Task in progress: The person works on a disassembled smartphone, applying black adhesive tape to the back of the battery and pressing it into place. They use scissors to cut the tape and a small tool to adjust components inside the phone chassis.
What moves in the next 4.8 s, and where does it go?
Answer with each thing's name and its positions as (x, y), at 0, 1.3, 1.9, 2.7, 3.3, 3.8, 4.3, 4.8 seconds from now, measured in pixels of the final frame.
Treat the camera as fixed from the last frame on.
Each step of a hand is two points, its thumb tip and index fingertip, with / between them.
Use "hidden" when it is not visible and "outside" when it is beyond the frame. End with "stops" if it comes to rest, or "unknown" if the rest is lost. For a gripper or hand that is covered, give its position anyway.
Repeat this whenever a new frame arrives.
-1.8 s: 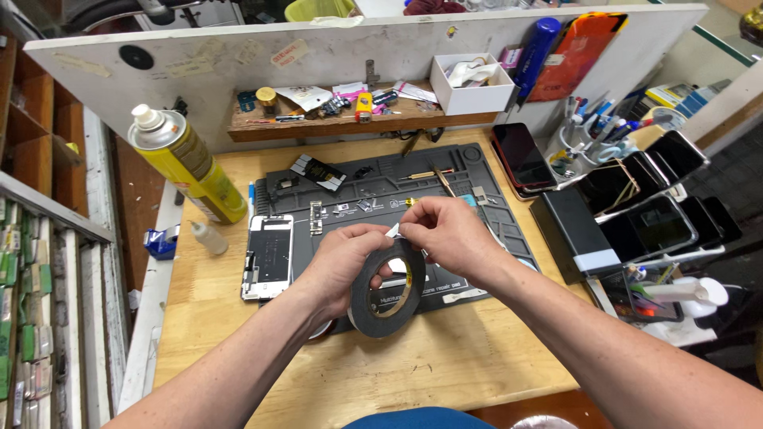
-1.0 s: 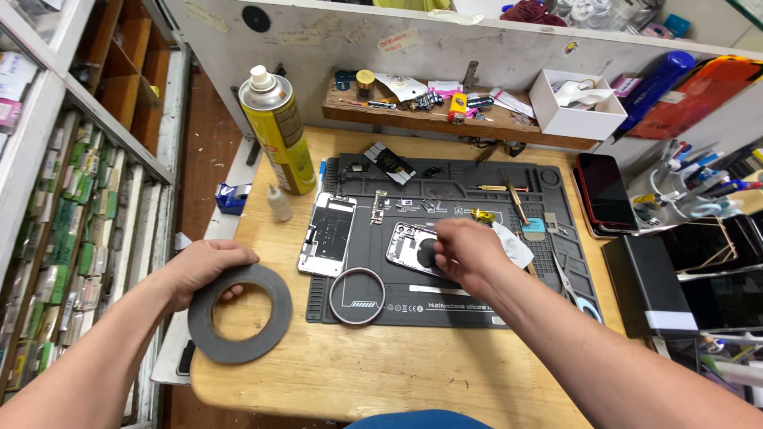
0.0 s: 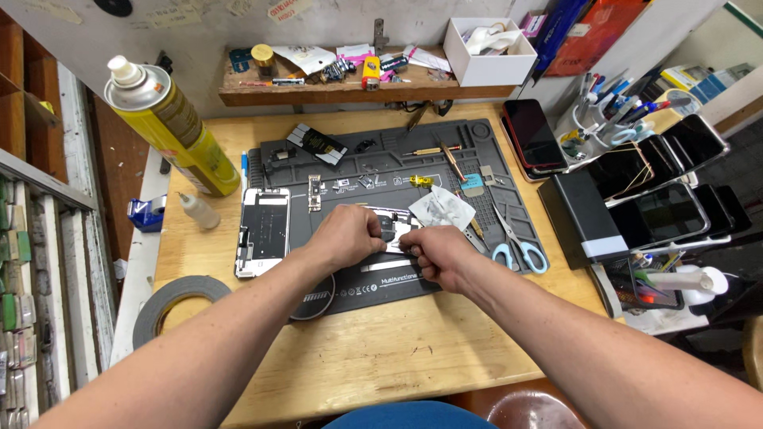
white tissue wipe: (442, 209) (442, 209) (442, 209) (442, 209) (442, 209) (442, 209) (435, 214) (466, 195)
left hand: (380, 247)/(374, 239) (376, 239)/(375, 235) (372, 241)/(374, 234) (376, 240)/(376, 234) (377, 241)/(376, 236) (377, 239)/(377, 234) (390, 241)/(388, 236) (459, 188)/(460, 176)
right hand: (401, 240)/(404, 247) (393, 239)/(400, 245) (391, 238)/(399, 244) (394, 239)/(399, 245) (399, 252)/(390, 248) (402, 254)/(394, 247) (442, 216)/(453, 211) (469, 177)/(471, 182)

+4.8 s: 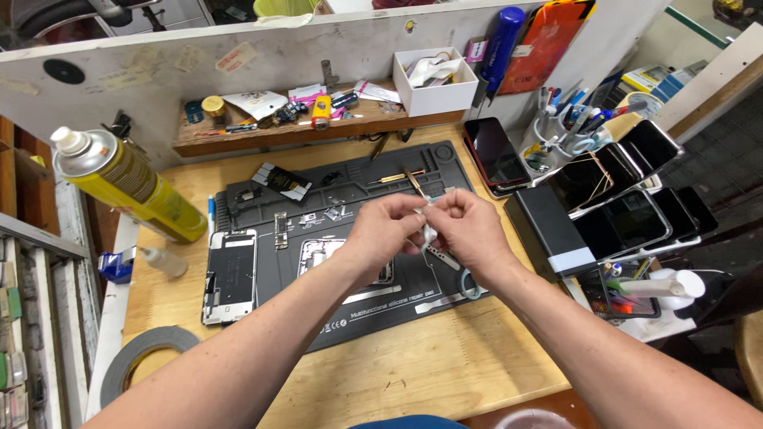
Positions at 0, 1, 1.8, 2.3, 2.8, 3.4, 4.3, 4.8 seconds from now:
white tissue wipe: (428, 224) (420, 159) (412, 161) stops
open white phone chassis: (340, 260) (340, 260) (340, 260) (340, 260) (348, 267) (350, 254) (348, 240) (340, 245)
metal tweezers: (444, 257) (444, 257) (408, 236) (389, 233) (393, 247) (385, 227) stops
left hand: (420, 217)/(422, 205) (349, 220)/(352, 220) (339, 254)/(337, 250) (342, 238)/(345, 234) (336, 281)/(327, 242) (343, 286)/(336, 222) (340, 252)/(341, 247) (333, 257)/(336, 255)
right hand: (428, 206)/(432, 210) (429, 160)/(423, 151) (410, 222)/(416, 221) (343, 262)/(346, 271) (422, 250)/(422, 261) (389, 235)/(390, 245) (366, 245)/(369, 238) (359, 265)/(360, 259)

